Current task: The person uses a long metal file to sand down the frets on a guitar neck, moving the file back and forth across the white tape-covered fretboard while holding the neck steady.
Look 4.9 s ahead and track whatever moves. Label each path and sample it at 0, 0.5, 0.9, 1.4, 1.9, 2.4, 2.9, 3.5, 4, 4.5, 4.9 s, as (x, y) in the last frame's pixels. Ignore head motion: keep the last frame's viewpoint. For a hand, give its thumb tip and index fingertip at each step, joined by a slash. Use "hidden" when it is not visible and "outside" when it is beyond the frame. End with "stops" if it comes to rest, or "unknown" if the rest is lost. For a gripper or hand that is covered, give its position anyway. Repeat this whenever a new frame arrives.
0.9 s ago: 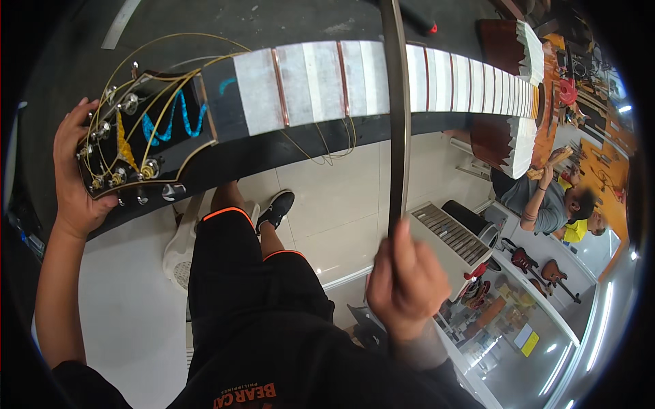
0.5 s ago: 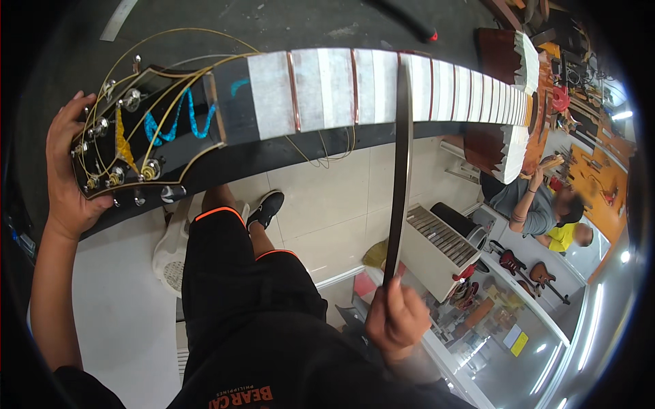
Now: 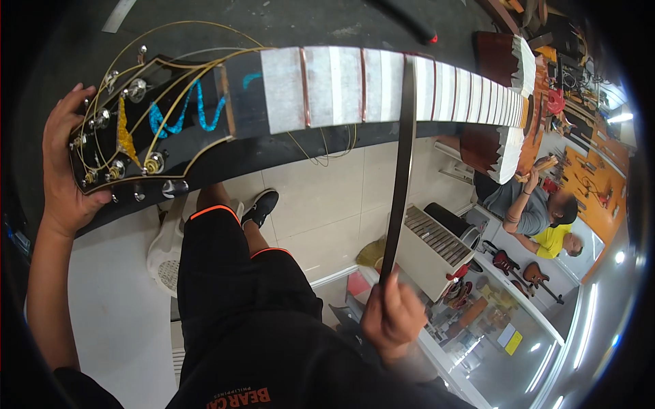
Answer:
long metal file: (403, 169) (404, 170) (392, 130) (373, 116) (379, 101) (391, 76) (397, 160) (371, 178) (390, 93) (385, 94) (386, 113)
right hand: (377, 280)/(388, 264) (380, 273)/(389, 259) (379, 258)/(393, 237) (373, 245)/(386, 211) (375, 222)/(392, 179) (386, 182)/(399, 134) (378, 288)/(396, 271) (367, 295)/(380, 280) (380, 219)/(396, 176) (379, 224)/(394, 179) (378, 236)/(393, 202)

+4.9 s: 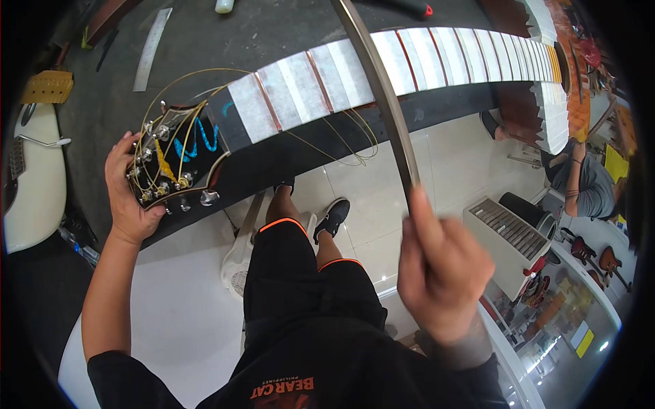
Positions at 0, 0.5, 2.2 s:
long metal file: (387, 100) (365, 86) (372, 164)
right hand: (409, 228)/(408, 189) (403, 214)/(396, 168) (401, 257)/(407, 230)

